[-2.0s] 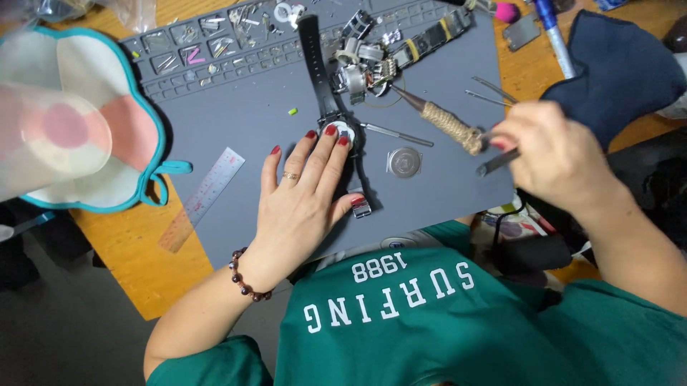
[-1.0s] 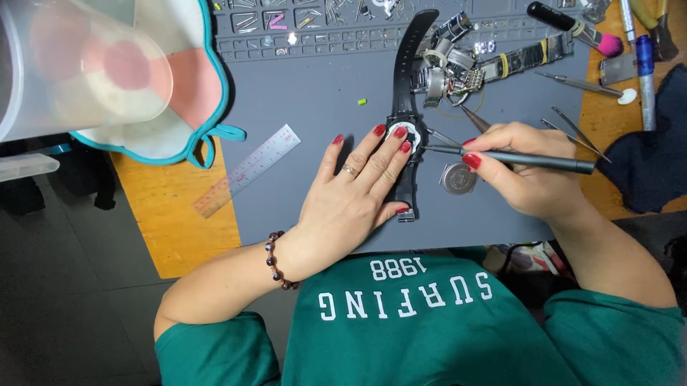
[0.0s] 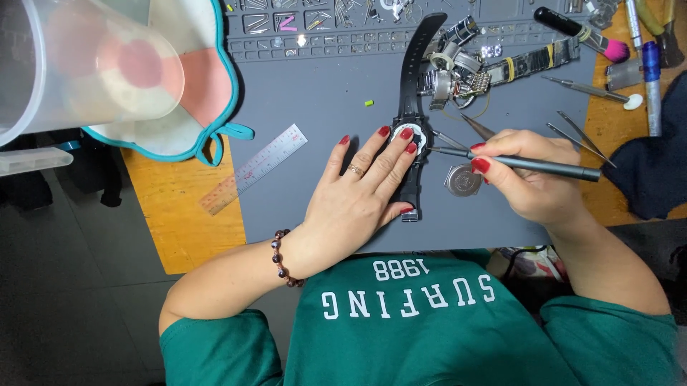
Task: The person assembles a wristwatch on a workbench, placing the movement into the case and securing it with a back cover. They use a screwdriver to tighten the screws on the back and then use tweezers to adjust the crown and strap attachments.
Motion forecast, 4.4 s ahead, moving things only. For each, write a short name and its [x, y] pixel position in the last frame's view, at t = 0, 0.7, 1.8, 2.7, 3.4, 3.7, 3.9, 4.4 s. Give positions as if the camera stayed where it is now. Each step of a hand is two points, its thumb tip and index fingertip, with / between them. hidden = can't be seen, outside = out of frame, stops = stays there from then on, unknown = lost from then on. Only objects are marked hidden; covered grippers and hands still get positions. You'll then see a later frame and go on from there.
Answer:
black wristwatch: [410, 137] [410, 136] [411, 133] [410, 156] [396, 147] [401, 146] [402, 146] [417, 150]
round metal watch back cover: [463, 180] [463, 180] [463, 180] [460, 185] [459, 179] [460, 178] [463, 180] [486, 114]
dark gray precision screwdriver: [523, 163] [515, 166] [527, 190] [544, 124] stops
left hand: [411, 205]/[414, 147] [410, 203]/[413, 147] [417, 199]/[409, 147] [411, 181]/[403, 157] [347, 124]/[346, 115] [397, 162]/[370, 116] [410, 171]/[375, 118] [415, 161]/[407, 134]
right hand: [477, 158]/[479, 151] [471, 160]/[472, 152] [481, 156]/[485, 159] [462, 203]/[467, 168] [460, 199]/[469, 165] [460, 199]/[470, 164] [460, 200]/[473, 168] [505, 97]/[495, 82]

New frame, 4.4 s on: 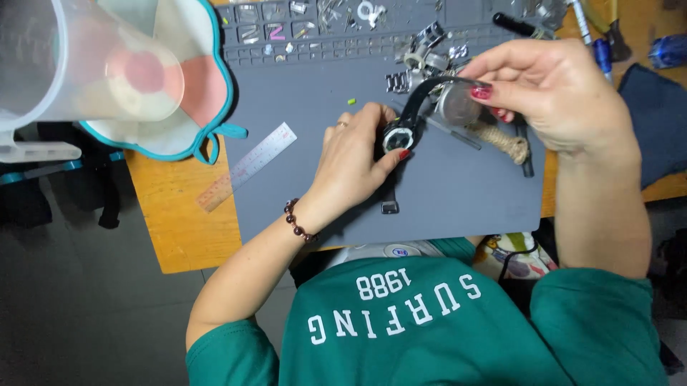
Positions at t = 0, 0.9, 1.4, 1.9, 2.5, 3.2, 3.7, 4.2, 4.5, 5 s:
black wristwatch: [399, 138] [354, 95] [352, 99] [374, 100] [377, 103] [378, 100] [379, 113] [385, 119] [391, 117] [402, 136]
round metal watch back cover: [458, 105] [454, 73] [414, 91] [397, 93] [384, 103] [380, 100] [369, 111] [374, 119] [378, 119] [399, 140]
left hand: [400, 152]/[391, 128] [354, 100]/[366, 85] [362, 116]/[363, 86] [358, 100]/[374, 74] [378, 120]/[373, 81] [368, 108]/[378, 85] [372, 117]/[380, 94] [372, 127]/[365, 85] [384, 132]/[381, 87] [400, 141]/[412, 119]
right hand: [473, 89]/[464, 76] [464, 71]/[440, 53] [430, 93]/[424, 80] [415, 95]/[411, 84] [394, 107]/[409, 79] [381, 106]/[399, 75] [379, 128]/[383, 90] [395, 115]/[388, 108] [398, 114]/[399, 104] [420, 80]/[422, 95]

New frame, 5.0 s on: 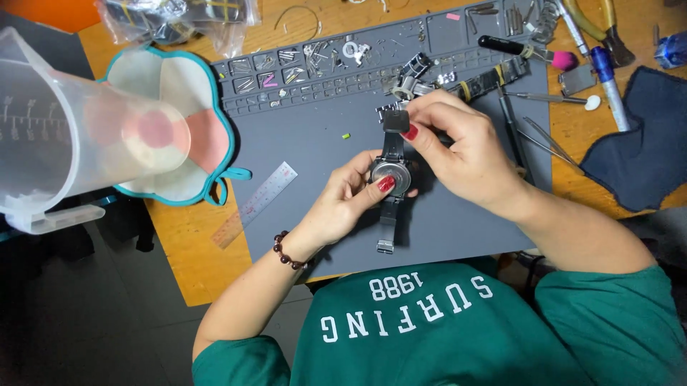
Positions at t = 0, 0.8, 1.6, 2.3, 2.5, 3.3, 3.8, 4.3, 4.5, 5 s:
black wristwatch: [392, 179] [389, 166] [403, 196] [384, 222] [420, 255] [404, 197] [406, 197] stops
round metal watch back cover: [391, 179] [388, 165] [403, 197] [376, 223] [377, 217] [380, 194] [393, 196] stops
dark gray precision screwdriver: [511, 129] [511, 129] [451, 153] [394, 175] [425, 202] [391, 155] [396, 154] [405, 160] [402, 159] [400, 162]
left hand: [393, 179]/[405, 154] [380, 179]/[345, 112] [403, 199]/[419, 154] [376, 220]/[404, 211] [411, 252]/[441, 240] [400, 198]/[418, 184] [400, 203]/[418, 178] [402, 208]/[420, 183] stops
right hand: [406, 122]/[410, 134] [400, 153]/[410, 156] [540, 87]/[539, 90] [407, 117]/[405, 137] [510, 26]/[503, 18] [505, 4]/[512, 21] [479, 25]/[487, 24] [471, 42]/outside [475, 35]/[466, 12] [464, 29]/[458, 5]

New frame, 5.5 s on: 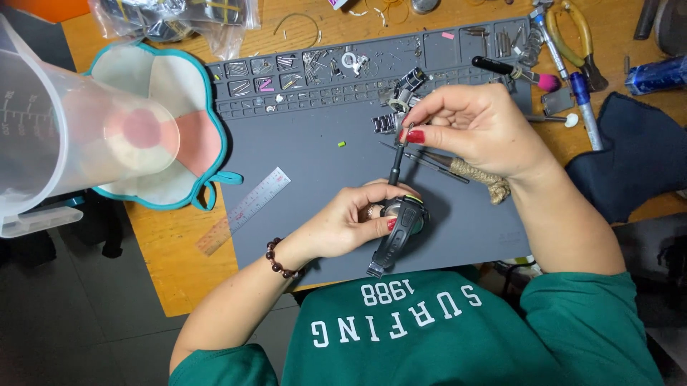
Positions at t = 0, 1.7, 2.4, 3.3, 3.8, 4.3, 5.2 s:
black wristwatch: [404, 218] [391, 181] [390, 188] [377, 174] stops
round metal watch back cover: [392, 213] hidden [393, 189] [376, 174] stops
dark gray precision screwdriver: [395, 174] [544, 66] stops
small silver screwdriver with white cap: [542, 119] [542, 119] [667, 76] [423, 71] [426, 71] [425, 67] [442, 87]
left hand: [399, 219]/[415, 198] [381, 187]/[367, 185] [382, 196]/[399, 164] [380, 187]/[384, 166] [381, 185]/[384, 166] [386, 187]/[383, 173] [377, 181]/[377, 174]

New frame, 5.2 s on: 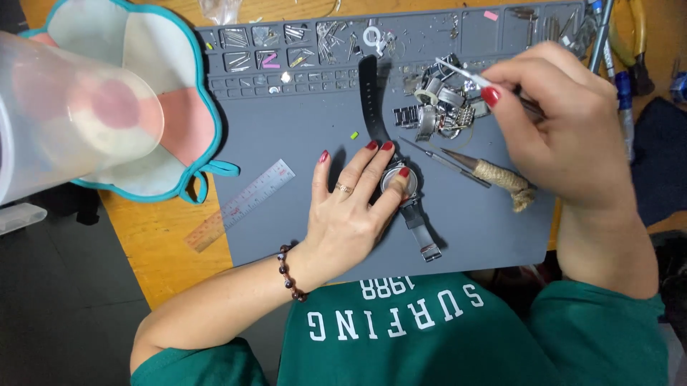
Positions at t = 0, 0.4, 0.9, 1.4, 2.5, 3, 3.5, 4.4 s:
black wristwatch: [399, 181] [397, 180] [391, 182] [390, 184] [381, 190] [386, 190] [386, 191] [391, 191]
round metal watch back cover: [399, 181] [397, 180] [391, 182] [390, 184] [382, 190] [386, 190] stops
small silver screwdriver with white cap: [492, 87] [455, 170] [441, 169] [438, 170] hidden hidden hidden hidden
left hand: [398, 189]/[398, 180] [382, 189]/[395, 185] [379, 191]/[392, 185] [378, 192]/[391, 187] [374, 193]/[381, 191] [379, 192]/[385, 193] [375, 197]/[387, 192] [378, 198]/[388, 192]
right hand: [494, 86]/[483, 81] [465, 178]/[458, 162] [451, 176]/[446, 161] [448, 176]/[443, 162] [434, 164]/[429, 170] [434, 169]/[429, 168] [434, 161]/[432, 171] [424, 156]/[428, 167]

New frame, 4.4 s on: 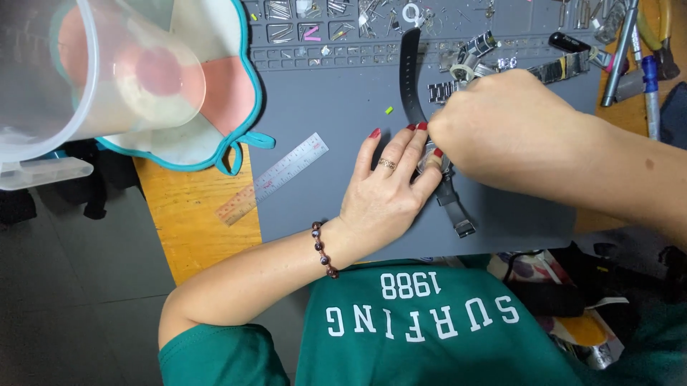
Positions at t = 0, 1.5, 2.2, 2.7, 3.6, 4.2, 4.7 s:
small silver screwdriver with white cap: hidden [512, 46] [507, 35] [507, 26] [498, 27] [497, 31] [501, 33]
left hand: [421, 167]/[431, 162] [425, 171]/[447, 156] [442, 169]/[442, 160] stops
right hand: [463, 130]/[466, 142] [507, 48]/[505, 47] [492, 28]/[488, 26] [494, 19]/[488, 16] [484, 20]/[479, 15] [485, 23]/[480, 19] [490, 25]/[486, 21]

